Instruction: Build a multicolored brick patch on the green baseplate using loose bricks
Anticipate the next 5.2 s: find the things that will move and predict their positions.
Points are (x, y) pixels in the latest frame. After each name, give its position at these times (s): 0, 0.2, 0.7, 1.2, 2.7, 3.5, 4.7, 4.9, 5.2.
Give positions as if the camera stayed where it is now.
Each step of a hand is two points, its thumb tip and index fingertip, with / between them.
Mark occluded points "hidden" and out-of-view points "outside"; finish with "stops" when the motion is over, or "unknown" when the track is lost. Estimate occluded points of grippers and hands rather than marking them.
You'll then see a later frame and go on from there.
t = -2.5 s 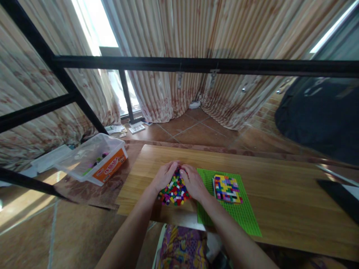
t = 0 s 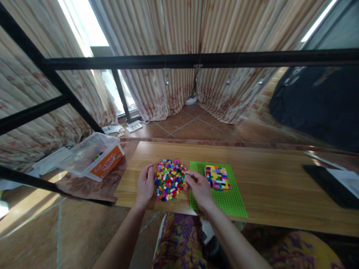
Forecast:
right hand: (185, 175)/(183, 174) (182, 176)/(177, 174) (202, 177)/(200, 179) (224, 167)/(218, 164) (221, 167)/(218, 157) (177, 186)/(174, 187) (218, 169)/(217, 169) (217, 168)/(216, 168) (215, 168)/(217, 164)

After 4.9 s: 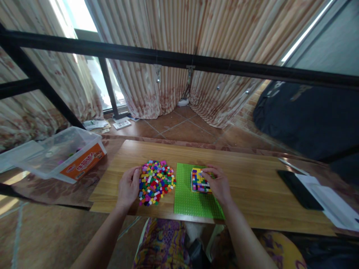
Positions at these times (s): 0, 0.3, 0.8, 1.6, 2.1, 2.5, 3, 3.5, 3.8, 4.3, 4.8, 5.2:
right hand: (203, 172)/(202, 172) (201, 172)/(204, 168) (201, 172)/(204, 167) (160, 207)/(157, 201) (150, 202)/(149, 197) (161, 190)/(160, 190) (183, 186)/(181, 186) (213, 181)/(215, 183) (216, 180)/(219, 181) (208, 173)/(208, 175) (205, 172)/(204, 173) (204, 172)/(205, 172)

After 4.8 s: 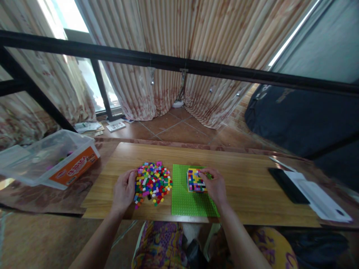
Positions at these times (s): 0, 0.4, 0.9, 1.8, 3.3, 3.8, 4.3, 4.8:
right hand: (201, 173)/(200, 173) (199, 172)/(200, 172) (200, 168)/(200, 169) (199, 170)/(198, 172) (150, 197)/(148, 199) (166, 189)/(162, 189) (207, 175)/(205, 177) (203, 172)/(202, 176)

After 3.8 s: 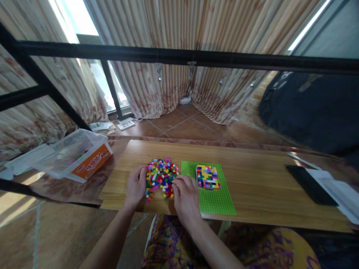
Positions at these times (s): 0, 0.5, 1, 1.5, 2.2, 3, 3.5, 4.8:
right hand: (175, 185)/(172, 184) (217, 171)/(215, 173) (213, 169)/(212, 173) (211, 169)/(211, 172) (213, 178)/(210, 179) (169, 203)/(167, 202) (164, 197)/(163, 195) (175, 183)/(171, 180)

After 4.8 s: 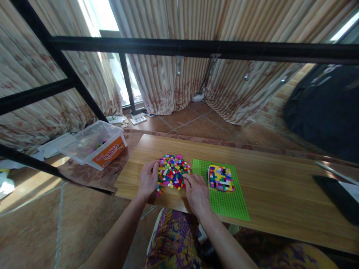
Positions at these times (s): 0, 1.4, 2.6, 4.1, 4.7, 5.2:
right hand: (185, 179)/(181, 177) (167, 183)/(165, 183) (166, 184)/(165, 183) (228, 167)/(225, 168) (232, 167)/(228, 169) (228, 165)/(222, 168)

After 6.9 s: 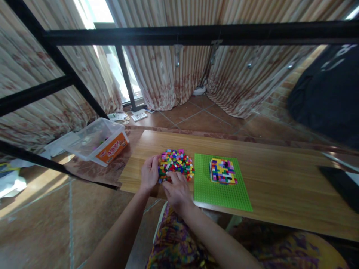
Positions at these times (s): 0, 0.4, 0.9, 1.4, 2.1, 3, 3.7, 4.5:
small light blue brick: hidden hidden (160, 183) (220, 167) (231, 160) (230, 159) hidden hidden
left hand: (156, 157)/(161, 158) (154, 158)/(160, 158) (155, 157)/(161, 157) (156, 157)/(161, 158) (157, 157)/(161, 157) (158, 157)/(162, 157) (157, 157)/(162, 157) (148, 158)/(157, 156)
right hand: (164, 186)/(163, 187) (168, 181)/(164, 179) (161, 183)/(160, 183) (221, 170)/(220, 169) (233, 161)/(228, 159) (229, 159)/(227, 160) (244, 164)/(238, 163) (161, 178)/(158, 174)

